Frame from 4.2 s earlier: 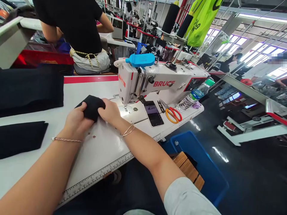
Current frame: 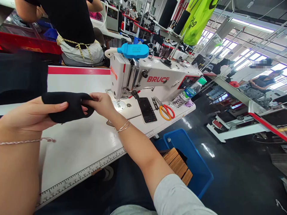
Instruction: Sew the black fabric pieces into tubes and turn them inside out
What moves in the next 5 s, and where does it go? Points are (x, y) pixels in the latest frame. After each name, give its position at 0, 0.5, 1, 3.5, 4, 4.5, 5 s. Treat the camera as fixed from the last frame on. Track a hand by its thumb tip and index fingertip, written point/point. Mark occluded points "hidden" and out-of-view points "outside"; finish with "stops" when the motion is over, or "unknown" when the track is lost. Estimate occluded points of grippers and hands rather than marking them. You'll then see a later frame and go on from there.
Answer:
black fabric tube: (68, 106) (77, 98) (88, 102) (59, 92) (57, 94) (67, 94) (75, 94)
right hand: (79, 100)/(84, 103) (92, 88)/(88, 93) unknown

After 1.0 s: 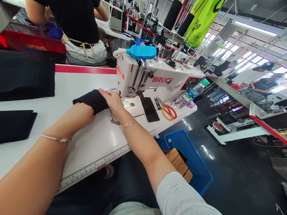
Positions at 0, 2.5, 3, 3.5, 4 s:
black fabric tube: (93, 100) (68, 90) (67, 92) (76, 92) (83, 92)
left hand: (94, 110)/(101, 100) (86, 101)/(90, 105) unknown

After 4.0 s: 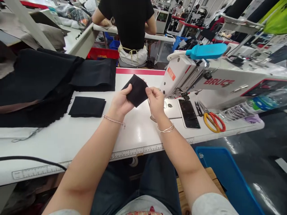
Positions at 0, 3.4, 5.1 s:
black fabric tube: (136, 90) (133, 97) (136, 94)
left hand: (131, 83)/(142, 83) (141, 92)/(138, 92) unknown
right hand: (147, 87)/(146, 95) (131, 98)/(134, 103) (138, 84)/(146, 96)

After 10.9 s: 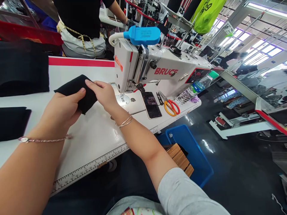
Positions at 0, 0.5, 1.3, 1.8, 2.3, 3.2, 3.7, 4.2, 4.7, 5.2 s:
black fabric tube: (80, 92) (83, 93) (87, 93) (55, 83) (92, 100) (94, 124) (93, 124) (92, 125) (94, 125) (97, 127)
right hand: (83, 78)/(96, 93) (85, 80)/(87, 86) (91, 76)/(93, 86) (63, 99)/(61, 82) (106, 108)/(94, 97) (109, 126)/(96, 119) (107, 127)/(94, 121) (104, 131)/(97, 121) (109, 128)/(100, 128) (110, 131)/(108, 135)

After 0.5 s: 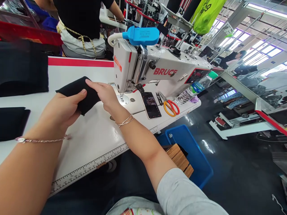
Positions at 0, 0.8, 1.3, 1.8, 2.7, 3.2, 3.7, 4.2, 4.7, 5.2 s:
black fabric tube: (82, 93) (86, 93) (54, 83) (91, 100) (93, 124) (92, 124) (91, 125) (93, 125) (96, 127) (96, 127)
right hand: (84, 80)/(86, 86) (90, 76)/(92, 86) (62, 99)/(59, 82) (106, 109)/(93, 97) (109, 126)/(95, 119) (106, 128)/(93, 121) (104, 131)/(96, 122) (108, 128)/(99, 128) (109, 131)/(107, 136) (110, 131)/(108, 136)

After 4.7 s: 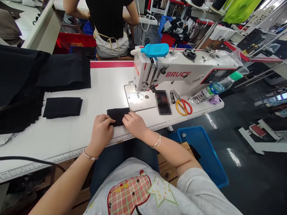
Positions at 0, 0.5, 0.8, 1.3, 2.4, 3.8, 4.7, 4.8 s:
left hand: (109, 124)/(115, 123) (109, 125)/(117, 124) (110, 124)/(118, 124) (111, 123)/(116, 124) (112, 126)/(117, 118) (111, 128)/(117, 124) (121, 131)/(122, 120) (122, 133)/(122, 120)
right hand: (127, 120)/(125, 123) (127, 120)/(125, 124) (129, 122)/(124, 120) (129, 121)/(123, 120) (124, 120)/(119, 118) (128, 119)/(123, 115) (127, 129)/(123, 120) (127, 129)/(124, 120)

